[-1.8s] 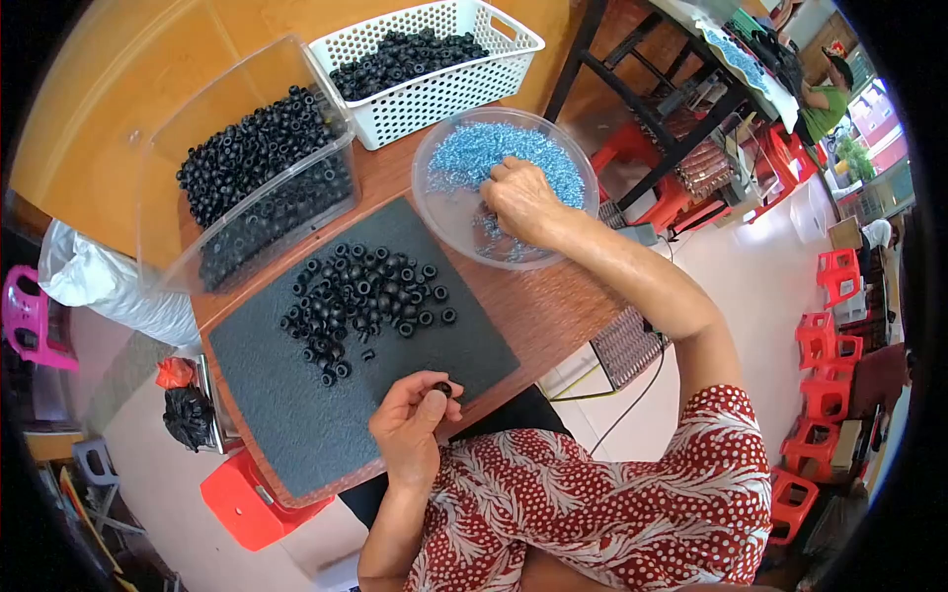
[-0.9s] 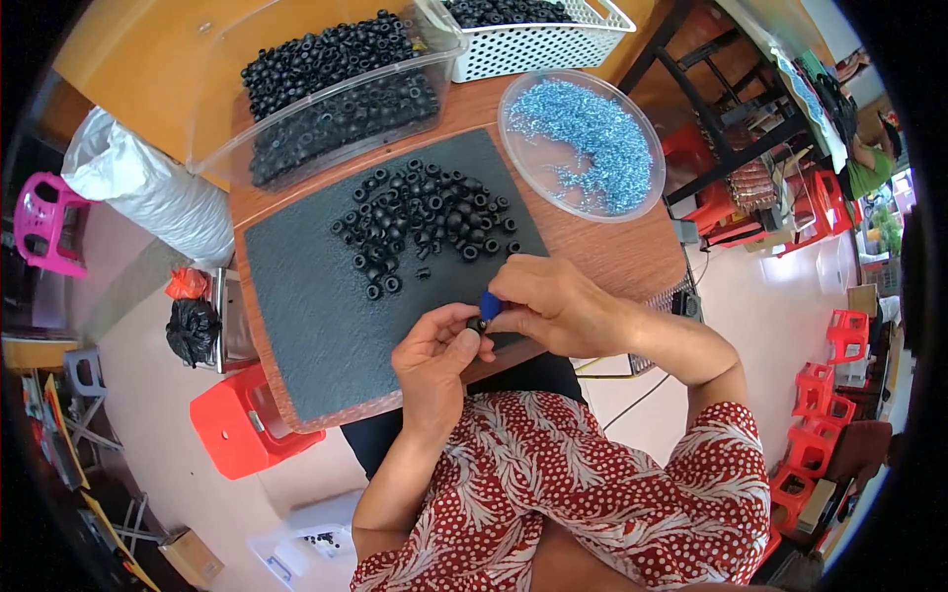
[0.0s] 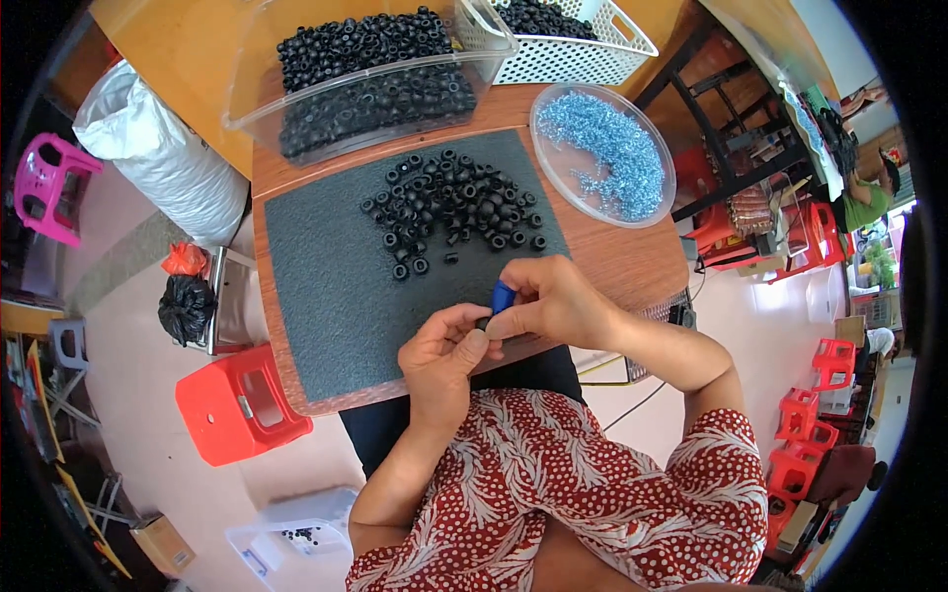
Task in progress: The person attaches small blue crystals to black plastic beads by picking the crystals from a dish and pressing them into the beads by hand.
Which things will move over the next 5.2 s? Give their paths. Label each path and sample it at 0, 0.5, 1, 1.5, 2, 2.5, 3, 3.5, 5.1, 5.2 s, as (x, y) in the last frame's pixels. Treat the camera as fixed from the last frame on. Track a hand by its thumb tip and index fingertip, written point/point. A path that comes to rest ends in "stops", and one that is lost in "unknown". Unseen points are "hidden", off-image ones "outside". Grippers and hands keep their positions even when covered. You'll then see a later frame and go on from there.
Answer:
black round plastic bead: (483, 324) (454, 328) (446, 326) (456, 324) (442, 321) (444, 323) (449, 324) (482, 323) (516, 323) (517, 323)
small black plastic plunger: (452, 258) (452, 258) (452, 258) (452, 258) hidden hidden hidden hidden (522, 317) (522, 317)
left hand: (485, 330)/(482, 308) (450, 331)/(448, 307) (443, 331)/(445, 308) (445, 327)/(457, 307) (431, 326)/(444, 307) (435, 325)/(445, 308) (441, 326)/(451, 308) (479, 326)/(482, 309) (513, 325)/(512, 309) (513, 325)/(512, 309)
right hand: (494, 323)/(512, 313) (470, 271)/(473, 255) (470, 273)/(468, 263) (488, 288)/(494, 270) (505, 299)/(499, 283) (495, 300)/(492, 290) (495, 295)/(492, 276) (500, 316)/(507, 304) (535, 321)/(534, 306) (535, 321)/(534, 307)

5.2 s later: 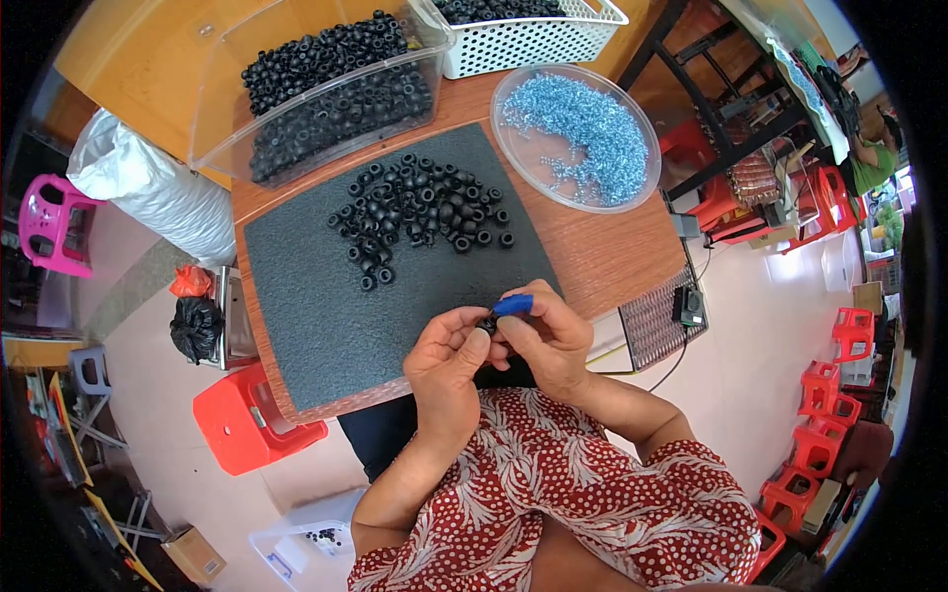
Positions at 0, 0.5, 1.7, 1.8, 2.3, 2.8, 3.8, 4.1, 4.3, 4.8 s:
black round plastic bead: (486, 326) (481, 326) (491, 327) (495, 323) hidden hidden hidden (531, 324) (524, 323) hidden
left hand: (480, 329)/(482, 311) (480, 331)/(483, 310) (486, 322)/(497, 317) (487, 319)/(500, 313) (497, 310)/(513, 308) (505, 310)/(522, 313) (536, 333)/(547, 331) (521, 321)/(535, 321) (515, 318)/(530, 319) (514, 283)/(515, 256)
right hand: (508, 322)/(504, 307) (504, 329)/(501, 316) (511, 346)/(525, 307) (503, 352)/(519, 301) (518, 334)/(519, 303) (523, 332)/(543, 320) (545, 345)/(569, 337) (538, 332)/(558, 317) (532, 332)/(545, 308) (568, 123)/(594, 122)

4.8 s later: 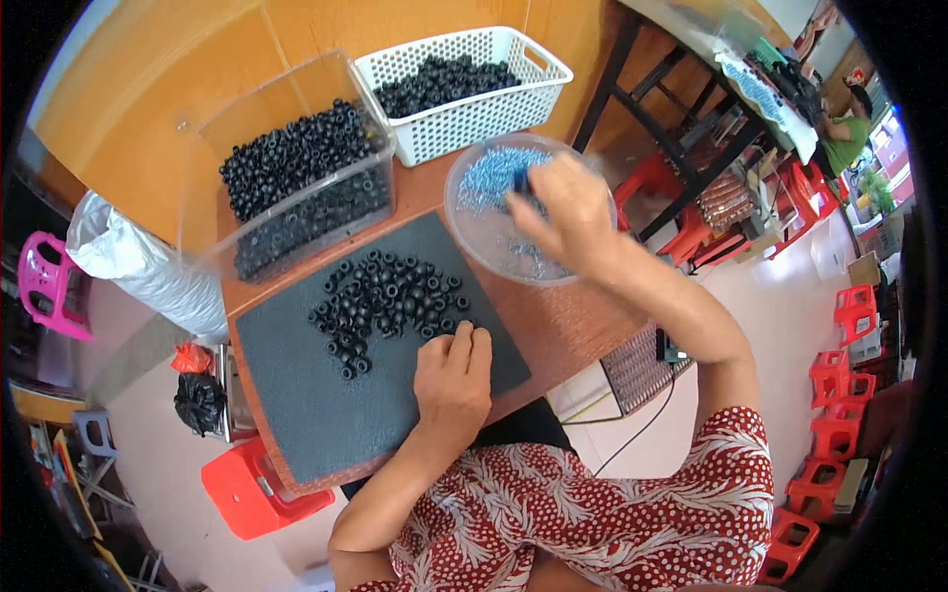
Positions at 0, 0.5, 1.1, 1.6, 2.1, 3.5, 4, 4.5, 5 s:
black round plastic bead: hidden hidden hidden hidden hidden (427, 403) (424, 399) (412, 378) (401, 357)
left hand: (480, 359)/(478, 336) (482, 331)/(477, 318) (474, 359)/(476, 338) (461, 376)/(459, 357) (440, 383)/(440, 360) (430, 403)/(433, 382) (427, 396)/(428, 378) (427, 363)/(426, 347) (411, 360)/(402, 346)
right hand: (512, 204)/(536, 199) (491, 116)/(506, 106) (521, 225)/(522, 219) (510, 243)/(513, 233) (514, 238)/(516, 225) (461, 399)/(461, 385) (450, 402)/(443, 384) (441, 351)/(438, 345) (440, 350)/(442, 344)

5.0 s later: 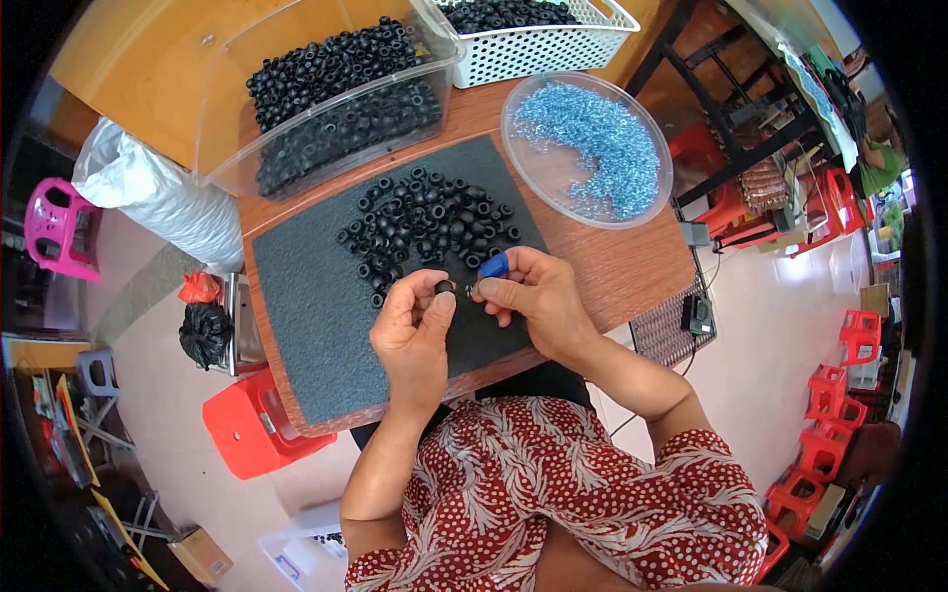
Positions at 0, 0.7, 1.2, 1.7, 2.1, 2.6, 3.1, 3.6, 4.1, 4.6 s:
black round plastic bead: (444, 289) (434, 274) (411, 288) (444, 328) (449, 352) (403, 353) stops
left hand: (451, 293)/(443, 277) (442, 285)/(428, 265) (416, 294)/(407, 278) (445, 333)/(443, 314) (448, 355)/(453, 336) (402, 357)/(405, 336) stops
right hand: (483, 285)/(485, 279) (459, 303)/(468, 284) (474, 284)/(482, 266) (461, 329)/(465, 310) (452, 343)/(458, 333) (448, 251)/(434, 240) (460, 255)/(442, 249) (447, 271)/(438, 265) (451, 266)/(439, 262) (438, 295)/(437, 289)

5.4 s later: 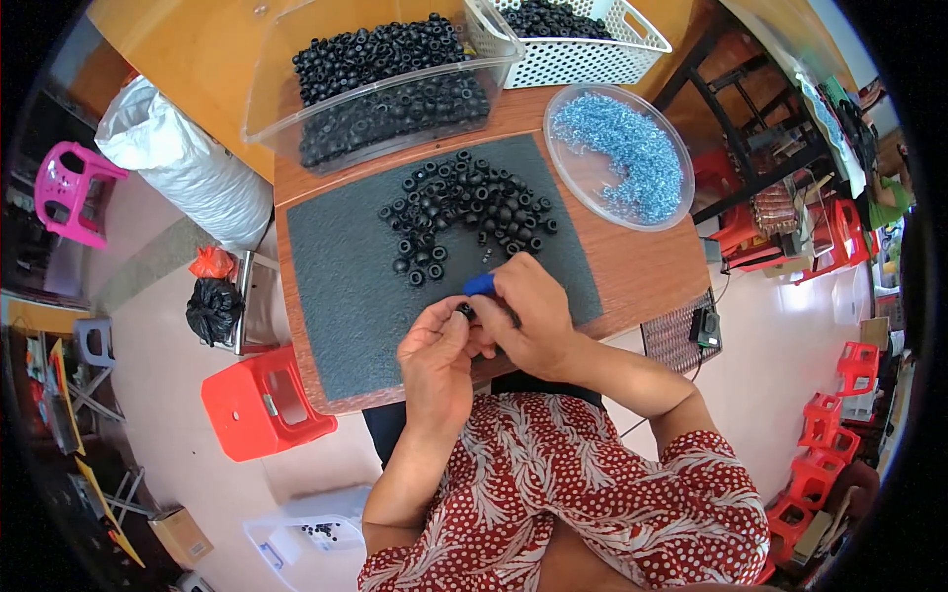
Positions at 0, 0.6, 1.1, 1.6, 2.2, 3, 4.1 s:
black round plastic bead: (465, 312) (502, 312) (516, 319) (520, 323) (531, 332) (535, 330) (538, 340)
small black plastic plunger: hidden hidden (526, 308) (527, 317) (539, 323) (545, 315) (546, 330)
left hand: (457, 313)/(465, 298) (496, 315)/(504, 298) (514, 325)/(511, 304) (514, 326)/(517, 310) (523, 329)/(537, 318) (525, 326)/(540, 317) (530, 336)/(541, 324)
right hand: (481, 304)/(487, 296) (528, 314)/(533, 300) (538, 313)/(542, 299) (541, 319)/(541, 304) (548, 322)/(552, 314) (559, 316)/(560, 300) (558, 329)/(564, 323)

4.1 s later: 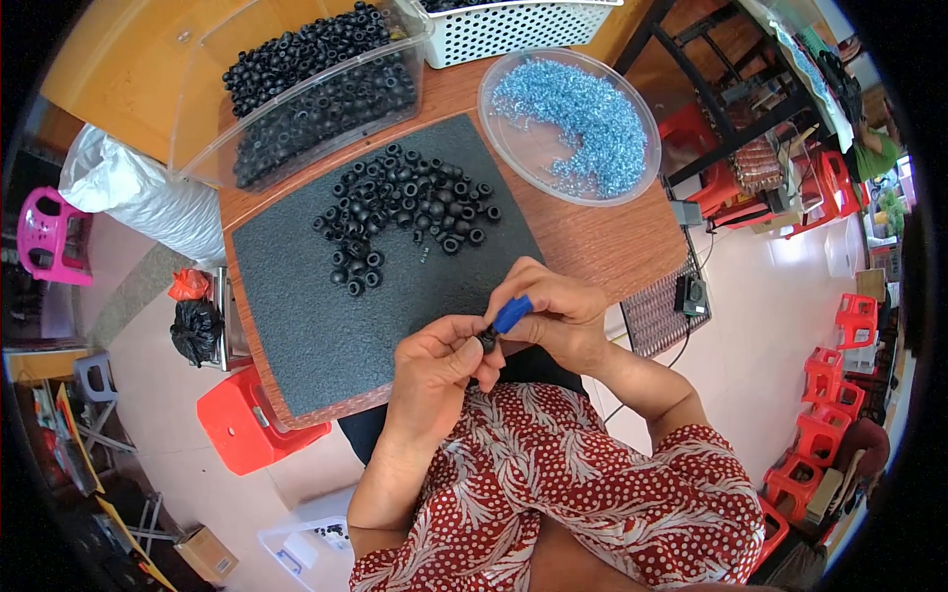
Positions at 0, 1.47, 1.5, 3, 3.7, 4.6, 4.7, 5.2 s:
black round plastic bead: (486, 342) (494, 319) (494, 318) (498, 334) (495, 335) (489, 320) (492, 315) (492, 310)
left hand: (476, 339)/(489, 324) (484, 318)/(489, 313) (484, 317)/(489, 313) (489, 328)/(509, 330) (488, 330)/(505, 327) (482, 317)/(490, 306) (483, 316)/(491, 305) (476, 312)/(487, 304)
right hand: (504, 331)/(510, 322) (494, 351)/(507, 302) (493, 349)/(507, 305) (505, 350)/(534, 332) (508, 342)/(524, 328) (494, 336)/(502, 307) (493, 334)/(500, 302) (492, 329)/(503, 295)

